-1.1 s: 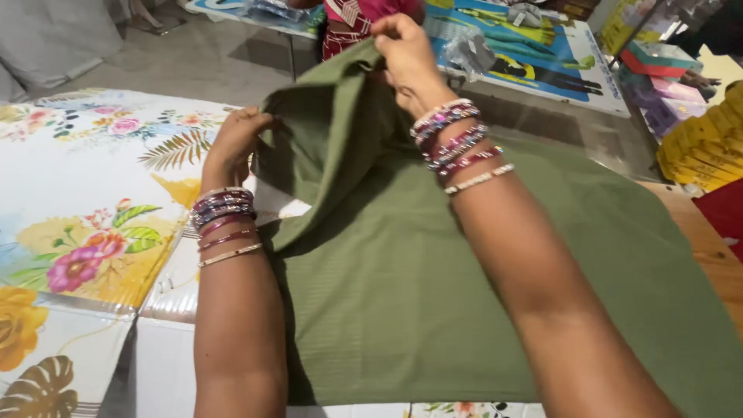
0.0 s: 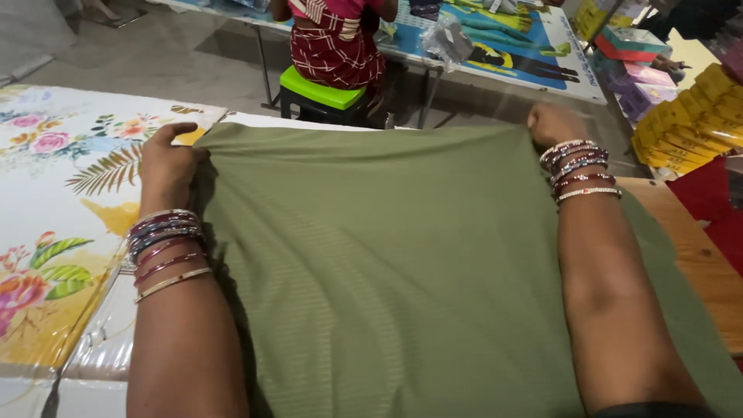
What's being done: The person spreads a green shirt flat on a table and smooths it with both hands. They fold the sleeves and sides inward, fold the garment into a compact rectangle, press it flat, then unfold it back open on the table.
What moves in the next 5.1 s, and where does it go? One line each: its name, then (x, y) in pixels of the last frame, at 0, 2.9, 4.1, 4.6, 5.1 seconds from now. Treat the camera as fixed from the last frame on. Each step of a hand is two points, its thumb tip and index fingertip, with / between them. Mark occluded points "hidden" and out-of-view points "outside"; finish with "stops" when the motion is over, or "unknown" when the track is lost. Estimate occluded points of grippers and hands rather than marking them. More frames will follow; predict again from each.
green shirt: (424, 273) (432, 274) (401, 269) (419, 317) (426, 296)
left hand: (208, 153)/(195, 127) outside outside outside/(140, 381) (220, 277)/(204, 231)
right hand: (531, 125)/(530, 126) outside outside outside (558, 415)/(555, 340)

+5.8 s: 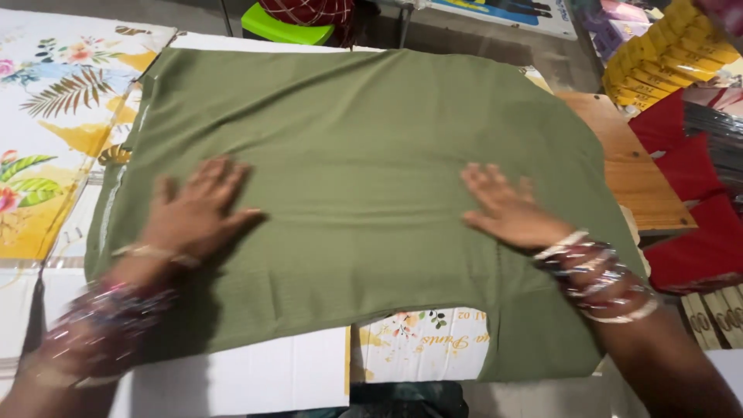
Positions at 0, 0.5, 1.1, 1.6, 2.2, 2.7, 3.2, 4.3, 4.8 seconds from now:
green shirt: (366, 180) (368, 173) (366, 176) (366, 181) (367, 177) (358, 174) (368, 181) (371, 182) (361, 161)
left hand: (260, 213)/(244, 164) (311, 256)/(272, 181) (207, 303)/(147, 257) (280, 220)/(250, 159) (170, 165)/(140, 126) (404, 305)/(395, 230) (134, 381)/(62, 360) (117, 372)/(110, 375) (93, 159)/(87, 152)
right hand: (467, 218)/(467, 172) (550, 206)/(565, 165) (574, 257)/(591, 219) (500, 204)/(502, 158) (555, 188)/(569, 155) (414, 282)/(416, 217) (645, 338)/(656, 312) unknown

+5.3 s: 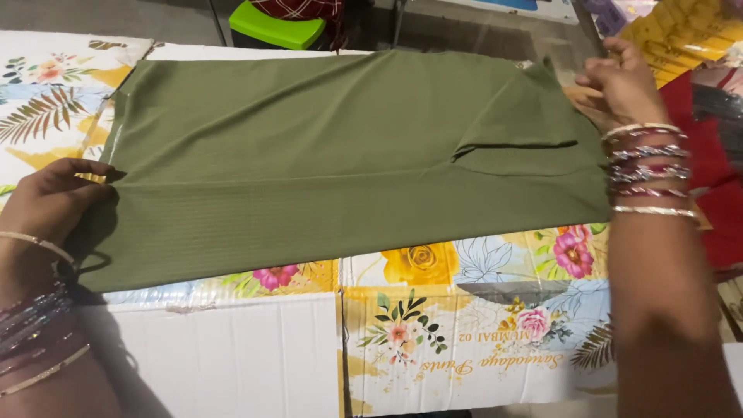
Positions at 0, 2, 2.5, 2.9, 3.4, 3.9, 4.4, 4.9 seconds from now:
green shirt: (354, 163) hidden (346, 164) (352, 157) (365, 148) (356, 148) (373, 147) (338, 163)
right hand: (595, 64)/(607, 41) (600, 91)/(601, 88) (623, 178)/(623, 182) (600, 152)/(610, 136) (506, 235)/(497, 186) (507, 214)/(505, 167) (595, 132)/(587, 109) (559, 79)/(559, 75)

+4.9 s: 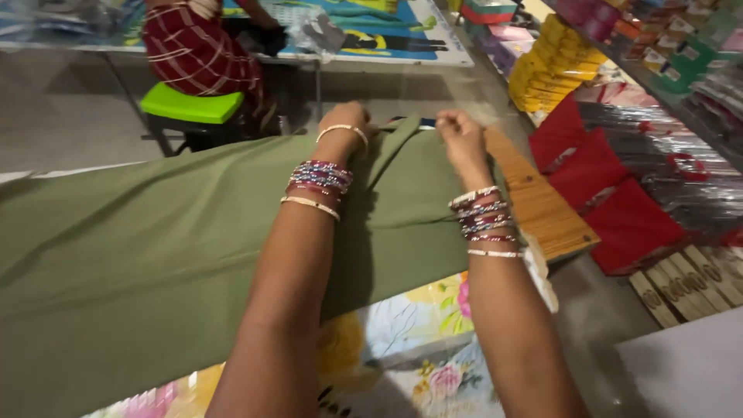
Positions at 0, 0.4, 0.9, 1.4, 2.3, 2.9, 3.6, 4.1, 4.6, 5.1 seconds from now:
green shirt: (238, 250) (233, 237) (230, 247) (235, 246) (220, 249) (194, 257) (196, 259) (211, 251) (221, 237) (213, 237)
left hand: (374, 136)/(362, 125) (328, 102)/(323, 99) (327, 129)/(317, 127) (368, 111)/(383, 71) (353, 113)/(385, 85) (329, 69)/(349, 48) (326, 84)/(353, 61) (436, 251)/(461, 230) (389, 254)/(409, 233) (373, 249)/(367, 230)
right hand: (435, 127)/(436, 122) (410, 152)/(416, 140) (406, 154)/(410, 141) (426, 121)/(434, 101) (416, 127)/(407, 117) (435, 115)/(426, 99) (429, 142)/(417, 133) (516, 208)/(496, 173) (497, 184)/(493, 188) (457, 177)/(463, 170)

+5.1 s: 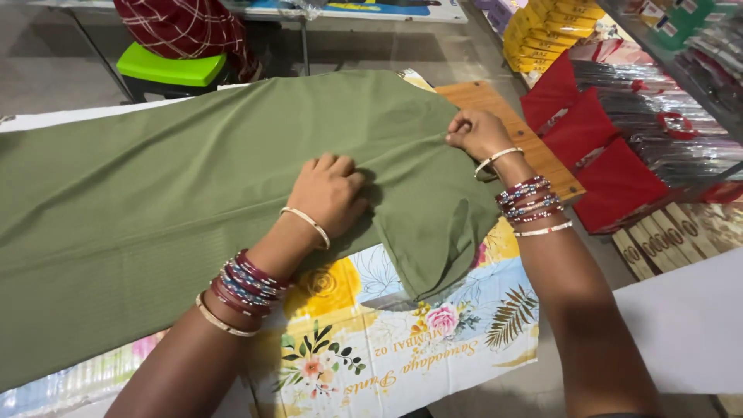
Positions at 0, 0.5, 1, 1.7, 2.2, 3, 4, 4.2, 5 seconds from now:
green shirt: (209, 200) (215, 196) (213, 195) (214, 203) (229, 190) (212, 200) (217, 206) (214, 203) (240, 196)
left hand: (368, 205)/(362, 189) (388, 211)/(385, 181) (395, 213)/(377, 156) (406, 250)/(399, 182) (440, 303)/(440, 291) (364, 175)/(365, 162) (369, 249)/(363, 165) (168, 312)/(174, 246) outside
right hand: (447, 140)/(453, 133) (417, 199)/(409, 140) (404, 204)/(400, 144) (518, 255)/(495, 195) (526, 264)/(516, 240) (454, 151)/(449, 139) (458, 196)/(454, 148) (521, 216)/(513, 175) (509, 195)/(505, 185)

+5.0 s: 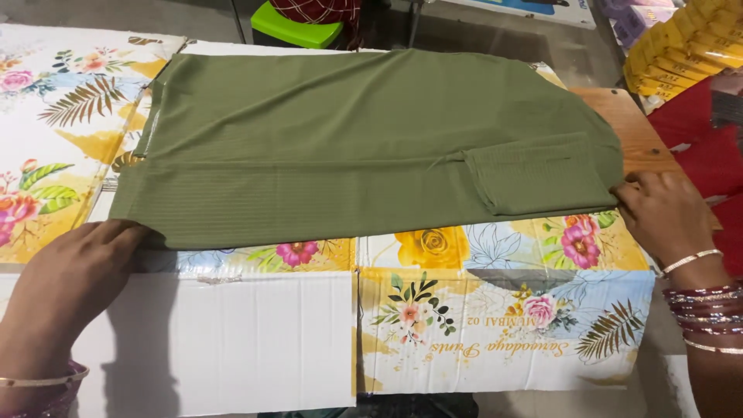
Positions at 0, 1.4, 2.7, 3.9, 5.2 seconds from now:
green shirt: (366, 145) (375, 184) (387, 195) (385, 194) (375, 190)
left hand: (124, 253)/(139, 235) (99, 153)/(94, 139) (160, 52)/(160, 40) (166, 45)/(146, 17) (230, 89)/(233, 63)

